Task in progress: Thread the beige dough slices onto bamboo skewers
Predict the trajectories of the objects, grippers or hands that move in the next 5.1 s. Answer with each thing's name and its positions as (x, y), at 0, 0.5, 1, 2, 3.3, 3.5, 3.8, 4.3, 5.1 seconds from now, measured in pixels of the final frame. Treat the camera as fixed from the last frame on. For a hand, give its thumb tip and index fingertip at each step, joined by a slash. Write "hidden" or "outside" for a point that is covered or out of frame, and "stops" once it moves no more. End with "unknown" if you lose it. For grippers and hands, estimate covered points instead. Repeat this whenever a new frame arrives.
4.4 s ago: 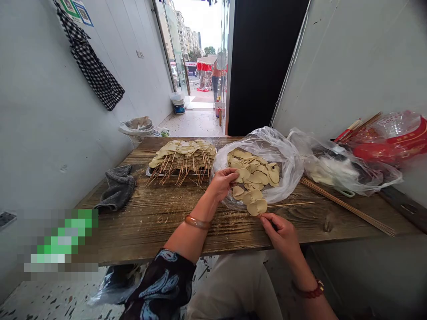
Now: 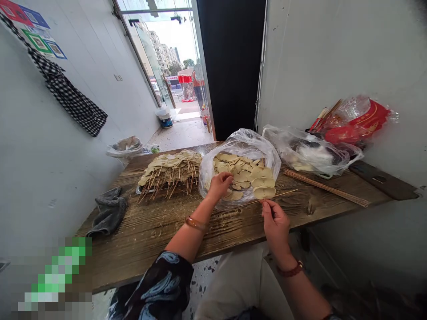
bamboo skewer with dough slices: (264, 188) (262, 187) (263, 188) (261, 189) (247, 206) stops
left hand: (234, 178)/(234, 177) (238, 178)/(241, 177) (230, 176)/(230, 172) (220, 172)/(221, 171) (222, 175)/(220, 174) stops
right hand: (266, 203)/(261, 202) (265, 205)/(259, 203) (266, 205)/(260, 204) (264, 205)/(259, 204) (256, 219)/(253, 221) stops

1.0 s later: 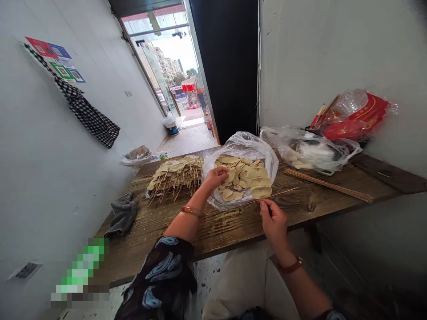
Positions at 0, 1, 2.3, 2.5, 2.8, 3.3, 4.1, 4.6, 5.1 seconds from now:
bamboo skewer with dough slices: (260, 188) (258, 189) (246, 206) stops
left hand: (229, 177)/(230, 174) (221, 174)/(222, 174) (221, 177)/(220, 176) (220, 177)/(219, 176) (220, 177)/(219, 176) (223, 179)/(222, 177) stops
right hand: (263, 204)/(258, 203) (261, 204)/(257, 204) (254, 217)/(252, 220) stops

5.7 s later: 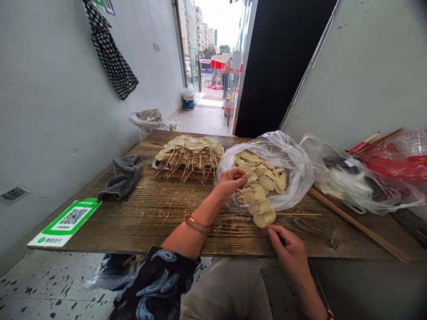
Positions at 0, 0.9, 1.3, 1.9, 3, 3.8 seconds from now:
bamboo skewer with dough slices: (262, 212) (261, 210) (259, 209) (262, 205) (252, 198) (254, 195)
left hand: (250, 179)/(247, 177) (258, 186)/(254, 184) (258, 185)/(253, 182) (259, 183)/(262, 183) (247, 177)/(249, 181) (252, 182)/(256, 181)
right hand: (270, 231)/(264, 230) (270, 229)/(264, 230) (268, 230)/(261, 229) (270, 226)/(264, 224) (260, 223)/(255, 221) (258, 216)/(255, 212)

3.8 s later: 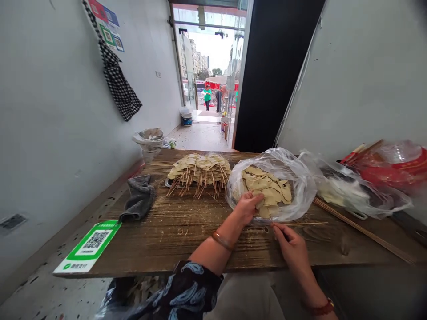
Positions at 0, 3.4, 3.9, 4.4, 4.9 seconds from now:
thin bamboo skewer: hidden (327, 213) (286, 226) (305, 232) (311, 231)
left hand: (265, 195)/(267, 193) (259, 186)/(262, 188) (256, 183)/(256, 185) (253, 181)/(250, 182) (274, 180)/(270, 181)
right hand: (273, 227)/(269, 223) (375, 228)/(358, 216) (297, 226)/(297, 228) stops

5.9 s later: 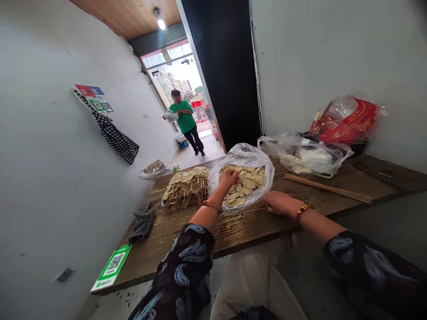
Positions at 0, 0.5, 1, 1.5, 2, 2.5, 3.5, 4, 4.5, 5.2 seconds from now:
thin bamboo skewer: (277, 205) (276, 204) (277, 203) (277, 195) (266, 200) (256, 198) (244, 204) stops
beige dough slice: hidden hidden hidden hidden (241, 184) (244, 186) (236, 192) (237, 191) (238, 193) (239, 196)
left hand: (239, 173)/(239, 175) (241, 174)/(242, 176) (249, 181)/(250, 180) (247, 176)/(245, 177) (243, 184)/(240, 184) (245, 186)/(243, 186) (236, 192)/(236, 189) (237, 194)/(239, 193) stops
right hand: (269, 205)/(268, 206) (270, 206)/(267, 207) (271, 207)/(272, 209) (270, 205)/(270, 203) (274, 204)/(270, 204) (264, 208)/(263, 213) (250, 217)/(246, 212) (250, 216)/(247, 211) (252, 218)/(248, 213) (252, 218)/(249, 214)

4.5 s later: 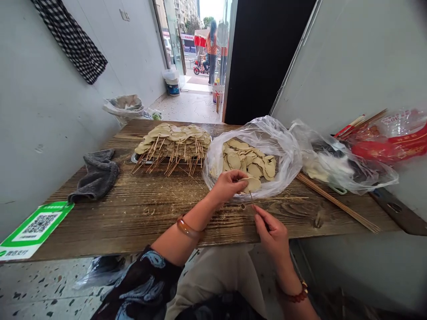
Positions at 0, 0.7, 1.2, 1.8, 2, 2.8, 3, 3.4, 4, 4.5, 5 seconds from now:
beige dough slice: (251, 182) (252, 187) (254, 187) (257, 190) (259, 196) (258, 199) (260, 200) (257, 200) (256, 199) (255, 200) (250, 203)
left hand: (251, 184)/(249, 181) (253, 184)/(250, 184) (251, 186)/(253, 185) (251, 189)/(253, 177) (253, 195)/(257, 180) (263, 196)/(248, 202) (261, 193)/(256, 198) (234, 160)/(235, 159) (232, 160)/(232, 160) (238, 162)/(235, 163) (241, 172)/(238, 169)
right hand: (257, 217)/(251, 208) (257, 217)/(253, 210) (258, 216)/(254, 208) (259, 215)/(255, 207) (260, 214)/(255, 209) (258, 214)/(253, 212) (260, 213)/(254, 212) (261, 213)/(254, 210) (261, 213)/(253, 212) (260, 214)/(252, 213) (255, 216)/(249, 216)

